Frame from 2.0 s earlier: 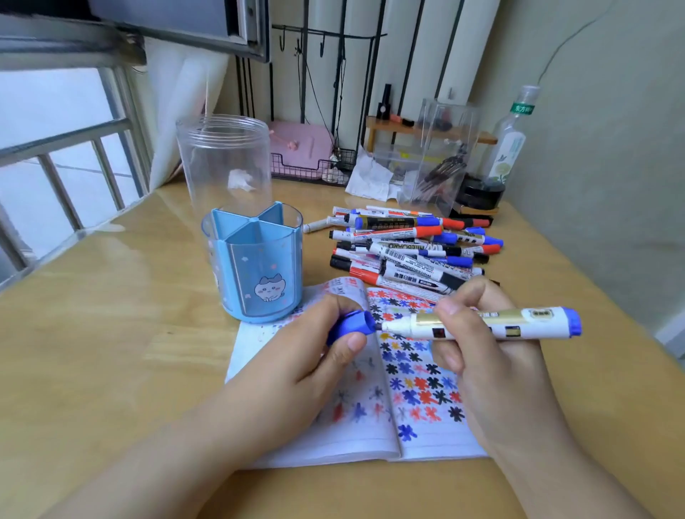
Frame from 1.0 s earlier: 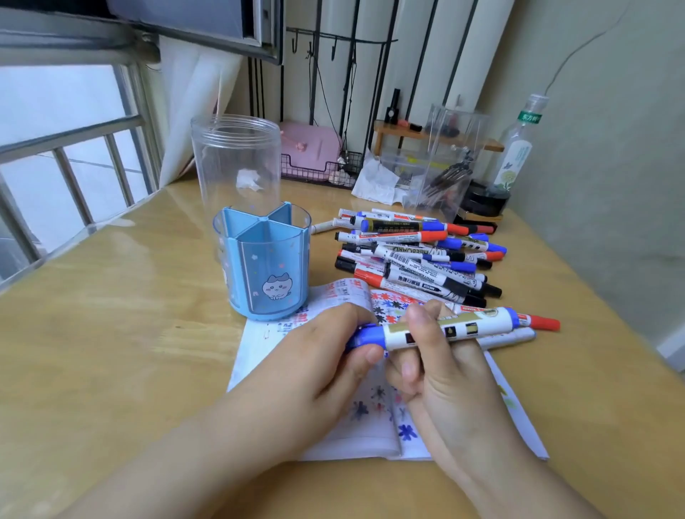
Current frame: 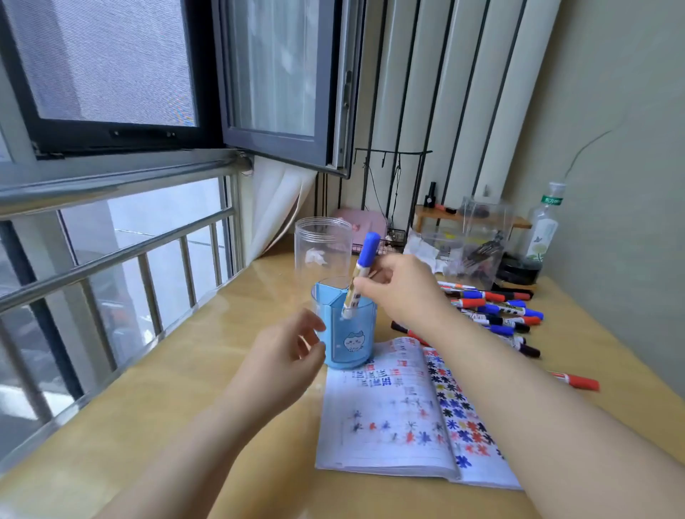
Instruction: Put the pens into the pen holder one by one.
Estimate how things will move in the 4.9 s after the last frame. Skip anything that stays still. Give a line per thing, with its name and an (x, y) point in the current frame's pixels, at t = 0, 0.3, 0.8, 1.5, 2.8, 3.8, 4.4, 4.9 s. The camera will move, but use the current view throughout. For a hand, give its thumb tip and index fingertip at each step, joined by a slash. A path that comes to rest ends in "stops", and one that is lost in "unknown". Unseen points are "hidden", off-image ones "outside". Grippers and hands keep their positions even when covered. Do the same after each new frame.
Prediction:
white and gold marker with blue cap: (360, 275) (340, 310) stops
white marker with black cap: (467, 332) (468, 333) (470, 333) (496, 335) (487, 399) (498, 413) (556, 420) (546, 429)
left hand: (321, 341)/(329, 336) (339, 351)/(344, 348) (440, 343)/(443, 341) (450, 350)/(448, 343) (478, 390)/(457, 407) (458, 406)/(440, 415) (449, 400)/(447, 401) (466, 417)/(458, 413)
right hand: (355, 279)/(356, 282) (354, 298)/(354, 305) (497, 346)/(494, 330) (502, 313)/(501, 308) (462, 394)/(482, 407) (482, 411)/(494, 431) (528, 387)/(517, 381) (492, 409)/(502, 436)

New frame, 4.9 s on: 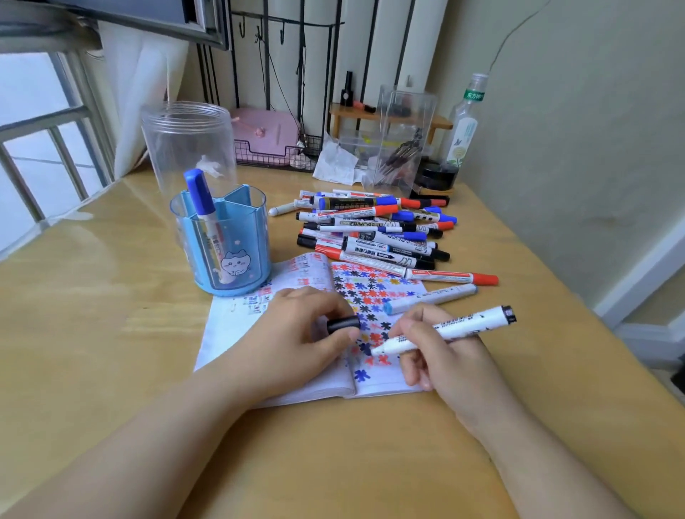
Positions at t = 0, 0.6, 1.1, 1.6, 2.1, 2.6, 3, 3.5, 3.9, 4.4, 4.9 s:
white marker with black cap: (445, 331) (440, 343) (439, 345) (440, 343) (463, 332) (443, 330) (434, 340) (373, 292) (360, 190) (257, 170) (237, 196)
left hand: (361, 331)/(357, 327) (364, 340)/(359, 337) (365, 342)/(360, 337) (366, 342)/(361, 337) (363, 329)/(365, 324) (387, 348)/(383, 343) (386, 363)/(383, 361) (346, 297)/(348, 306) (246, 271)/(214, 228) (224, 271)/(175, 210) (283, 276)/(278, 240)
right hand: (393, 318)/(401, 344) (383, 343)/(415, 357) (381, 347)/(414, 360) (383, 347)/(415, 360) (397, 325)/(412, 333) (391, 331)/(402, 340) (386, 354)/(406, 355) (398, 309)/(404, 305) (347, 206)/(352, 212) (245, 171)/(258, 196) (307, 209)/(301, 195)

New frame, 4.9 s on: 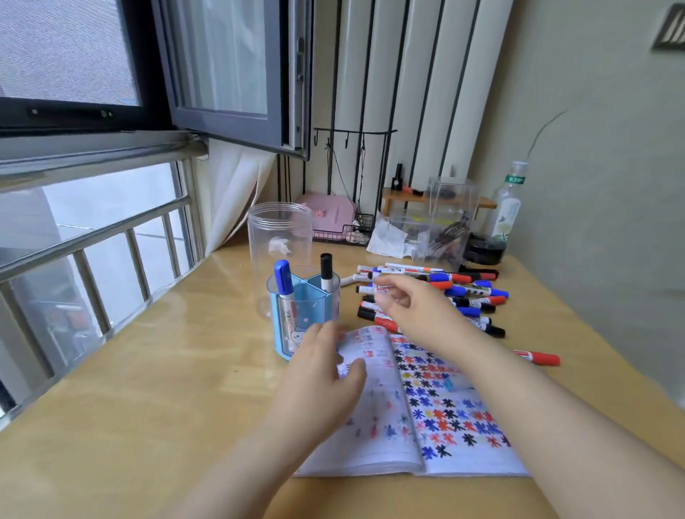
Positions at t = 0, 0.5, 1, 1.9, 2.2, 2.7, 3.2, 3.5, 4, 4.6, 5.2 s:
white marker with ribbed black cap: (477, 325) (477, 325) (467, 310) (476, 392) (481, 405) (514, 395) (538, 403) (525, 414) (514, 424) (526, 417) (533, 402)
left hand: (359, 351)/(354, 320) (425, 355)/(428, 339) (417, 348)/(423, 333) (452, 393)/(431, 399) (455, 395)/(436, 406) (433, 368)/(428, 374) (435, 402)/(438, 392) (438, 408)/(438, 396) (437, 407)/(439, 394) (437, 406)/(440, 397) (480, 414)/(477, 409)
right hand: (376, 292)/(370, 278) (500, 333)/(481, 311) (481, 313)/(480, 303) (450, 401)/(442, 394) (451, 405)/(452, 410) (485, 375)/(463, 352) (486, 401)/(486, 400) (466, 407)/(485, 432) (462, 422)/(499, 442) (467, 410)/(495, 429) (498, 394)/(504, 404)

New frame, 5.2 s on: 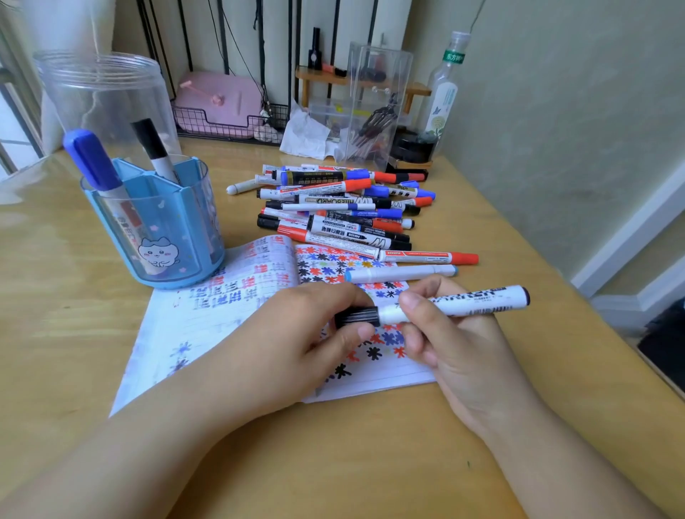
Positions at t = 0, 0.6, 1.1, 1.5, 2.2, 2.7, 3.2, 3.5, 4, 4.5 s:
white marker with ribbed black cap: (437, 307) (451, 299) outside hidden outside hidden hidden hidden hidden hidden
white marker with light blue ends: (401, 273) (401, 273) (401, 273) (401, 273) (401, 273) (401, 273) (393, 272) (387, 274) (383, 316) (382, 333)
left hand: (379, 326)/(378, 319) (378, 313)/(376, 313) (544, 384)/(536, 376) outside outside (627, 489)/(591, 442) (316, 312)/(317, 294) (326, 307)/(322, 297) (329, 313)/(318, 324) (351, 336)/(342, 342)
right hand: (403, 300)/(410, 311) (403, 295)/(400, 297) (657, 406)/(618, 371) outside outside (670, 517)/(637, 443) (415, 267)/(397, 248) (367, 271)/(365, 266) (342, 320)/(342, 317) (354, 333)/(337, 335)

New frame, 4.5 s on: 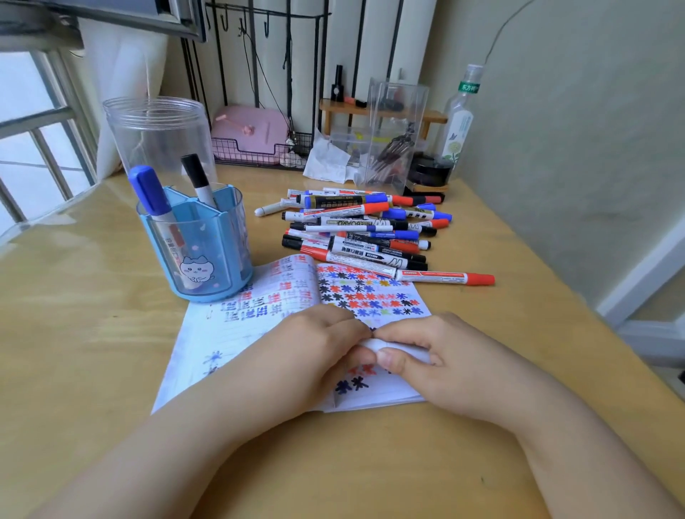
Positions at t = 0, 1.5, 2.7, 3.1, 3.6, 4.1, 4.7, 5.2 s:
white marker with light blue ends: (398, 350) (481, 337) (480, 324) (462, 329) (456, 332) (485, 320) (454, 327) (478, 345)
left hand: (368, 350)/(360, 357) (365, 338)/(351, 341) (351, 344)/(339, 341) (357, 351)/(344, 343) (359, 351)/(347, 341) (371, 342)/(361, 352) (377, 347)/(363, 368) (390, 369)/(377, 387)
right hand: (371, 348)/(355, 350) (430, 324)/(434, 344) (385, 335)/(391, 350) (380, 349)/(409, 366) (379, 355)/(408, 371) (411, 322)/(425, 330) (430, 312)/(439, 333) (439, 333)/(456, 356)

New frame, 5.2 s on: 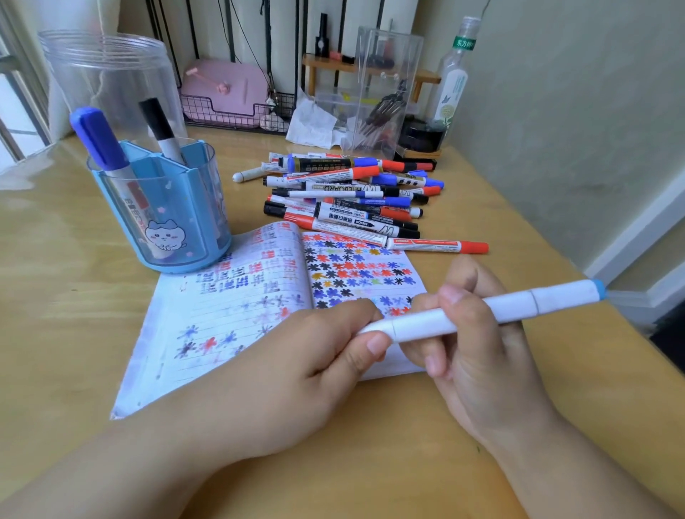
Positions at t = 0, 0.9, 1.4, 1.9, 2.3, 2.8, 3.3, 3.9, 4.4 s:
white marker with light blue ends: (476, 312) outside outside hidden hidden hidden hidden hidden hidden
red and white marker with red cap: (427, 245) (427, 245) (427, 245) (427, 245) (427, 245) (427, 245) (409, 233) (375, 246) (368, 295)
left hand: (387, 338)/(371, 359) outside outside outside (619, 448)/(585, 402) (342, 286)/(341, 270) (344, 264)/(346, 254) (333, 254)/(325, 268) (340, 280)/(328, 292)
right hand: (441, 298)/(459, 323) outside outside outside outside/(661, 441) (455, 247)/(441, 226) (414, 242)/(417, 240) (362, 247)/(362, 272) (341, 297)/(347, 302)

